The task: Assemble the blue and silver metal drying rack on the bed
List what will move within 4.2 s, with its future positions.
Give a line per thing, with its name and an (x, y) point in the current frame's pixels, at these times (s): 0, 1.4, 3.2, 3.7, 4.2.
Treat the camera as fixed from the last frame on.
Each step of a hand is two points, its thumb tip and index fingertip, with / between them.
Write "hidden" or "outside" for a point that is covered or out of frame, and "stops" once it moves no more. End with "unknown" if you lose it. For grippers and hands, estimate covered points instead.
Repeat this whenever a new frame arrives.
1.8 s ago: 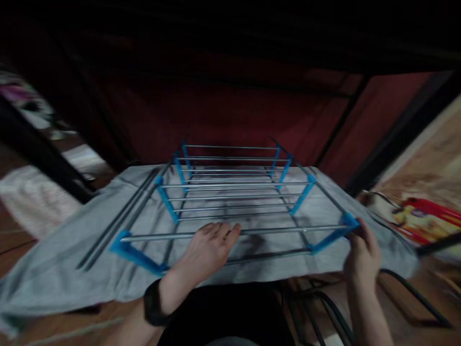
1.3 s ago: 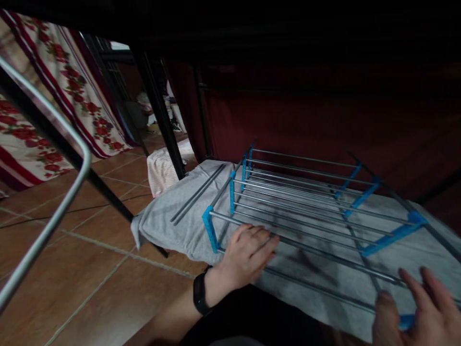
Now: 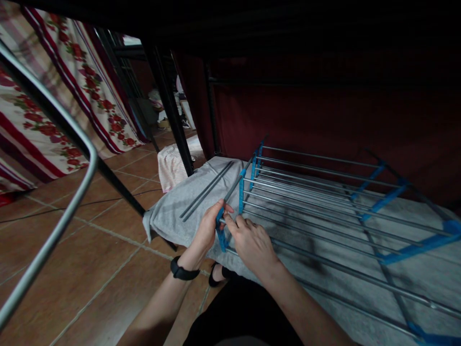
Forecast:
blue and silver metal drying rack: (317, 226) (324, 226) (312, 214) (316, 224) (316, 224)
left hand: (224, 200)/(232, 212) (226, 200)/(233, 212) (230, 196)/(235, 204) (198, 209)/(199, 204) (188, 209)/(191, 206)
right hand: (235, 230)/(226, 216) (234, 230)/(227, 220) (295, 252)/(299, 246) (303, 291)/(294, 282) (300, 287)/(296, 282)

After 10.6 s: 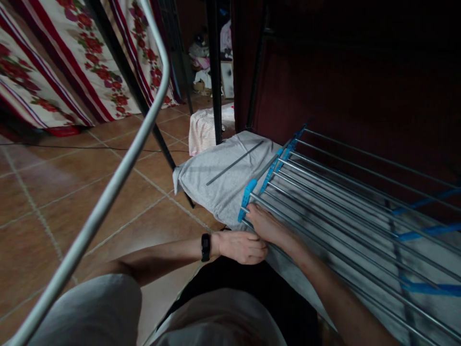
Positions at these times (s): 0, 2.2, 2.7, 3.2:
blue and silver metal drying rack: (346, 221) (353, 210) (357, 216) (357, 217)
silver metal rod: (321, 288) (323, 259) (329, 261) (330, 260)
left hand: (258, 259)/(261, 263) (253, 189)/(246, 198) (256, 191)/(251, 198) (239, 182)/(255, 193)
right hand: (248, 215)/(245, 215) (256, 211)/(249, 210) (256, 208)/(249, 209) (255, 211)/(247, 202)

